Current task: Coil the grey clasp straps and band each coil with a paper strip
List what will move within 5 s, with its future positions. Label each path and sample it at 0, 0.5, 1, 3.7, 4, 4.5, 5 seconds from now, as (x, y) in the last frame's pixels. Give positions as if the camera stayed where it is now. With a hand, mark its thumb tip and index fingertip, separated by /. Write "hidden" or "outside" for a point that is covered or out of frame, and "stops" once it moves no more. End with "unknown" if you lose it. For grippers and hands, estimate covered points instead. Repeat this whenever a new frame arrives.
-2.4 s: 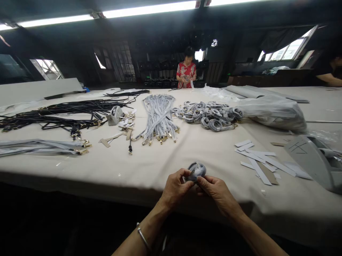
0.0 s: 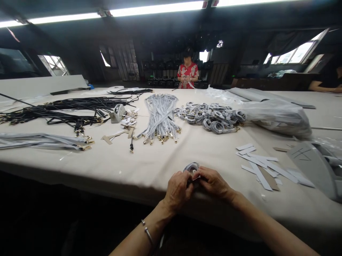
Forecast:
grey strap with gold clasps: (191, 169) (191, 169) (193, 170) (209, 170) (204, 163) (192, 163) (196, 171)
white and brown paper strip: (196, 178) (195, 177) (194, 180) (204, 172) (206, 171) (196, 172) (194, 172)
piece of clear tape: hidden hidden hidden hidden (245, 178) (198, 176) hidden
left hand: (189, 184)/(192, 181) (190, 187)/(192, 179) (190, 184)/(193, 179) (210, 174)/(202, 172) (207, 175)/(202, 171) (194, 177)/(193, 173) (195, 175)/(190, 172)
right hand: (200, 180)/(194, 181) (201, 179)/(194, 179) (200, 180)/(194, 181) outside (253, 186)/(248, 183) (198, 176)/(203, 185) (199, 176)/(199, 182)

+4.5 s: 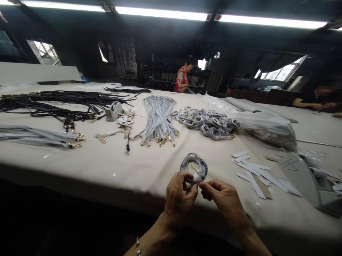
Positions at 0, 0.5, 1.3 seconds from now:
grey strap with gold clasps: (193, 169) (197, 177) (191, 195)
right hand: (199, 183)/(203, 192) (201, 183)/(199, 188) (206, 183)/(194, 178)

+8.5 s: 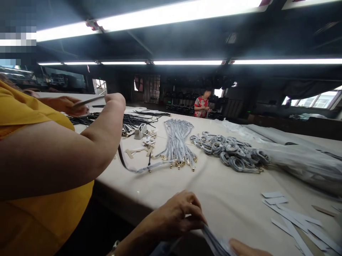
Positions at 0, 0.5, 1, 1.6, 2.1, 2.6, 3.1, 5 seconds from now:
grey strap with gold clasps: (216, 243) (255, 204) (243, 185) (223, 234) (234, 247) (251, 248) (252, 247) hidden
left hand: (211, 236)/(211, 238) (237, 219)/(237, 221) (233, 201)/(242, 212) outside/(217, 243) (217, 231)/(213, 240) (234, 231)/(229, 237) (245, 244)/(236, 238) unknown

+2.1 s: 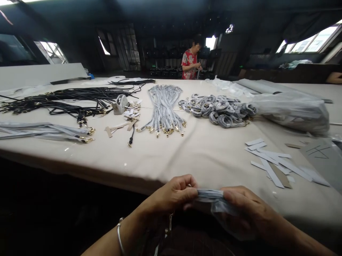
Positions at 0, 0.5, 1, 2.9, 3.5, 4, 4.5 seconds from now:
grey strap with gold clasps: (218, 202) (234, 199) (234, 197) hidden (207, 170) (209, 166) (201, 159)
left hand: (201, 193)/(198, 199) (219, 190)/(213, 191) (229, 198)/(220, 190) unknown
right hand: (222, 189)/(225, 217) (234, 171)/(234, 195) (237, 164)/(236, 191) unknown

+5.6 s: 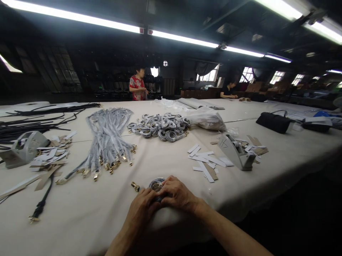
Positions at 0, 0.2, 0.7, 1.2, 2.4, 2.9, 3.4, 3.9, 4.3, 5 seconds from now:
grey strap with gold clasps: (157, 188) (159, 191) (156, 190) (149, 181) (155, 196) (159, 200) (154, 194) (152, 199) (157, 201) (154, 196)
white and brown paper strip: hidden hidden hidden (198, 158) hidden (153, 202) (157, 204) (158, 209) (161, 215) (155, 205)
left hand: (157, 200)/(160, 199) (158, 200)/(159, 201) (154, 200)/(157, 199) (149, 191)/(150, 190) (152, 215)/(140, 192) (159, 218)/(156, 203) (154, 205)/(153, 202) (156, 210)/(158, 207) (156, 215)/(160, 208) (155, 214)/(160, 210)
right hand: (159, 205)/(156, 197) (183, 169)/(180, 168) unknown

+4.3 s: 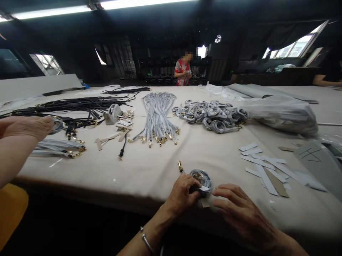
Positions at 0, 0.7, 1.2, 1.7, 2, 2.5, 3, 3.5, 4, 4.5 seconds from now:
grey strap with gold clasps: (200, 182) (199, 177) (198, 178) (198, 179) (199, 176) (211, 188) (225, 190) (239, 177) (245, 178) (242, 172)
white and brown paper strip: (204, 196) (199, 184) (200, 186) (201, 186) (199, 183) (211, 185) (222, 180) (230, 175) (235, 174) (236, 174)
piece of clear tape: hidden hidden hidden hidden hidden hidden hidden hidden outside (293, 186)
left hand: (198, 192)/(203, 189) (197, 192)/(203, 191) (199, 191)/(201, 192) (199, 195)/(200, 192) (200, 191)/(202, 186) (215, 192)/(210, 187) (227, 184)/(221, 183) (235, 177)/(227, 178) (239, 176)/(232, 178) (242, 178)/(231, 176)
right hand: (221, 204)/(211, 203) (208, 188)/(200, 188) (208, 189)/(202, 183) (206, 188)/(201, 189) (205, 185)/(205, 191) (222, 189)/(211, 190) (232, 205)/(223, 185) unknown

